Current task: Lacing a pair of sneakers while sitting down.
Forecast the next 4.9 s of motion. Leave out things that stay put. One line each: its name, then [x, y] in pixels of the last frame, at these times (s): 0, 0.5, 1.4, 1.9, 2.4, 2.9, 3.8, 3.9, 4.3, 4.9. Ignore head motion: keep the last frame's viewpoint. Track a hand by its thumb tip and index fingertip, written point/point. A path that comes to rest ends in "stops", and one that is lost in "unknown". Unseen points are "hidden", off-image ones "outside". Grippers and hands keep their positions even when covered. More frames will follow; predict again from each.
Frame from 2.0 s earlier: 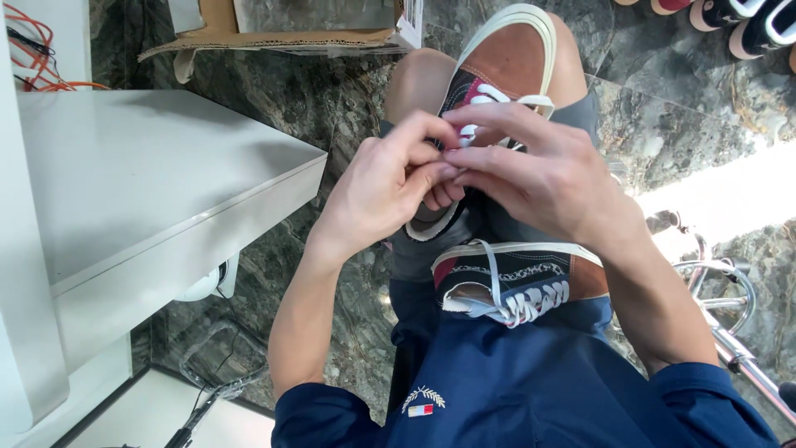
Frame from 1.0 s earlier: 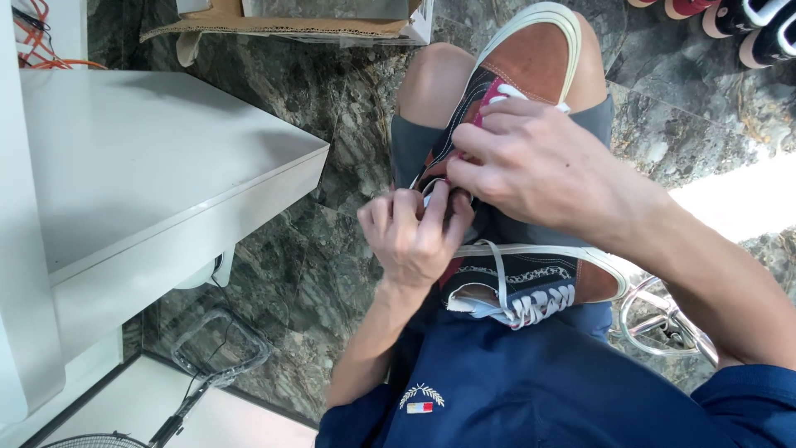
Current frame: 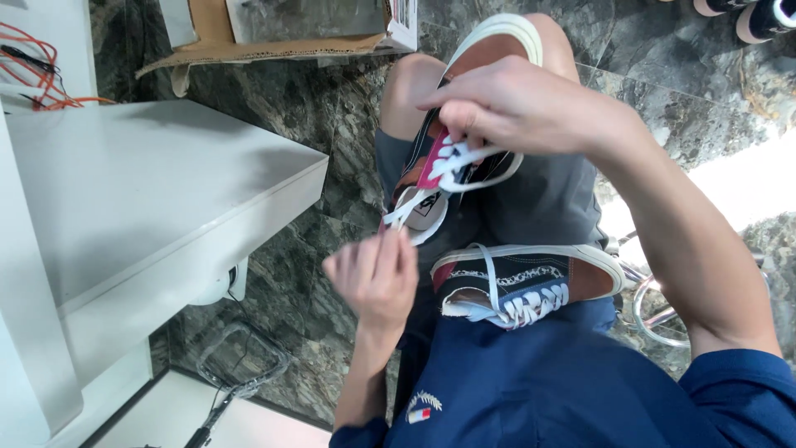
brown, black and pink sneaker: [470, 124] [459, 131] [482, 119] [489, 114] [483, 115] stops
white shoelace: [442, 177] [421, 189] [464, 151] [475, 145] [466, 146] [468, 151] [465, 148] [466, 147] [460, 156] [461, 159]
left hand: [403, 225]/[396, 230] [321, 280]/[320, 284] [437, 193]/[425, 171] [445, 191]/[458, 163] [449, 200]/[431, 189] [441, 214]/[435, 210] [427, 197]/[435, 169] [426, 197]/[435, 168] [448, 188]/[447, 162] [450, 188]/[447, 176]
right hand: [442, 121]/[435, 108] [453, 101]/[427, 97] [458, 187]/[478, 160] [483, 175]/[498, 163] [462, 194]/[489, 179] [465, 184]/[488, 177] [465, 172]/[476, 165] [470, 168]/[483, 157] [476, 173]/[466, 155] [475, 192]/[477, 173]

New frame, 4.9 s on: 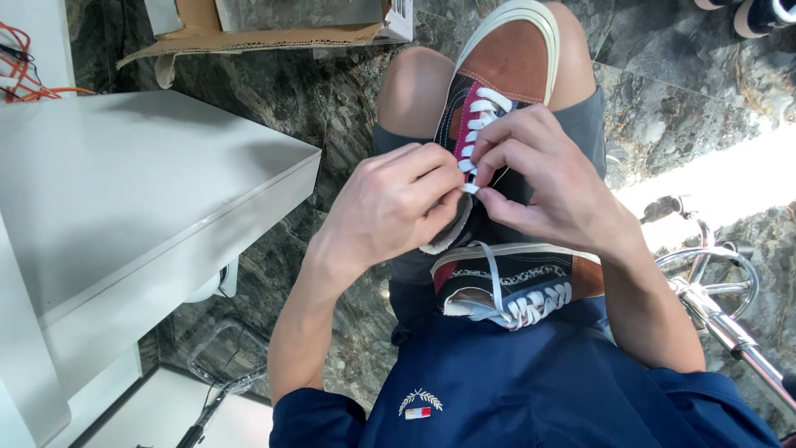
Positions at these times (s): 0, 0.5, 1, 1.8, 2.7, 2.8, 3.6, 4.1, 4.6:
white shoelace: [470, 162] [468, 153] [470, 162] [468, 154] [449, 193] [447, 195] [476, 170] [480, 151] [491, 148]
left hand: [459, 192]/[456, 180] [450, 164]/[440, 167] [451, 202]/[439, 196] [449, 195]/[438, 194] [445, 226]/[439, 218] [441, 232]/[436, 223] [420, 206]/[394, 189] [457, 196]/[430, 199] [481, 189]/[464, 174]
right hand: [484, 195]/[487, 177] [474, 190]/[480, 148] [484, 184]/[481, 150] [465, 184]/[472, 167] [463, 184]/[446, 173] [464, 188]/[447, 182] [465, 212]/[524, 171] [509, 192]/[538, 177] [514, 190]/[531, 164]

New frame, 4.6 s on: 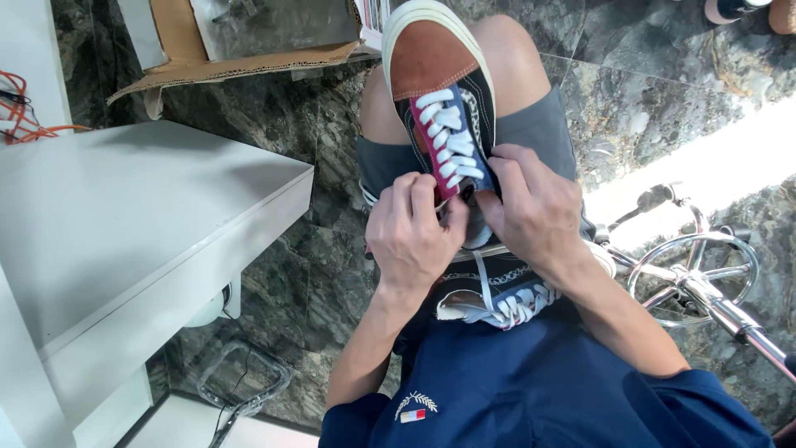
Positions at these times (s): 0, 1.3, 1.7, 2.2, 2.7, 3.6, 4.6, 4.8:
brown, black and pink sneaker: [445, 121] [451, 88] [454, 87] [445, 98] [462, 107] [470, 100] [452, 129] [448, 120]
white shoelace: [451, 152] [452, 113] [455, 114] [448, 133] [421, 119] [563, 341] stops
left hand: [449, 191]/[429, 178] [457, 161]/[455, 144] [465, 165]/[433, 153] [467, 190]/[442, 183] [360, 76]/[335, 61] [467, 165]/[469, 161] [440, 174]/[423, 182] [444, 179]/[440, 180]
right hand: [482, 189]/[493, 163] [490, 138]/[511, 108] [481, 165]/[482, 135] [477, 171]/[473, 138] [503, 159]/[509, 108] [511, 140]/[510, 105] [497, 169]/[520, 165] [480, 166]/[503, 162]

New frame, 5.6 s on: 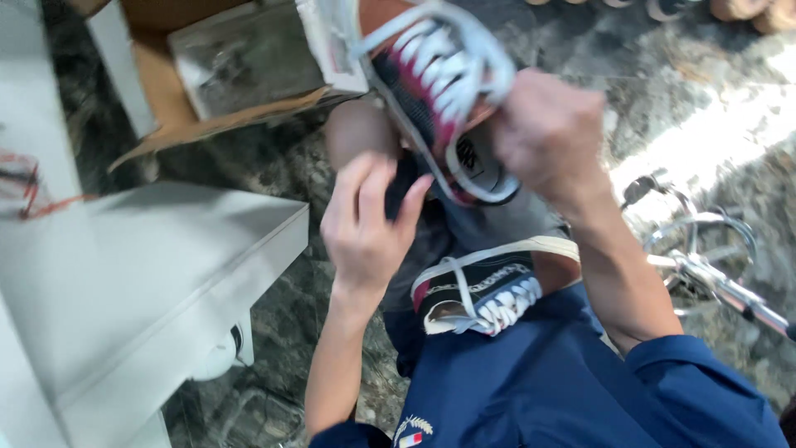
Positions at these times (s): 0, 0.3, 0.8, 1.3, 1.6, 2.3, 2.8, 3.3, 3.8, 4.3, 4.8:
brown, black and pink sneaker: [442, 85] [583, 71] [569, 131] [483, 240] [478, 220] [484, 215] [484, 215] [484, 215] [484, 215] [484, 215] [482, 63]
brown, black and pink sneaker: [495, 285] [485, 290] [353, 225] [400, 221] [404, 210] [401, 207] [413, 245] [413, 245] [413, 245] [413, 245] [396, 122]
white shoelace: [498, 307] [498, 307] [498, 307] [498, 307] [498, 307] [413, 227] [430, 281] [423, 225] stops
left hand: [422, 177]/[396, 169] [474, 325]/[448, 257] [361, 282]/[340, 254] [402, 277]/[377, 246] [413, 255]/[381, 246] [398, 253]/[384, 254] [498, 383]/[508, 342] [409, 253]/[398, 258] [452, 218]/[452, 211] outside unknown
right hand: [485, 110]/[495, 109] [609, 111]/[612, 106] [589, 148]/[599, 156] [498, 249]/[505, 238] [485, 254]/[509, 230] [424, 273]/[435, 268] outside/[434, 431] [465, 250]/[466, 235] [465, 241]/[461, 226] [531, 233]/[541, 235] [436, 150]/[458, 151]

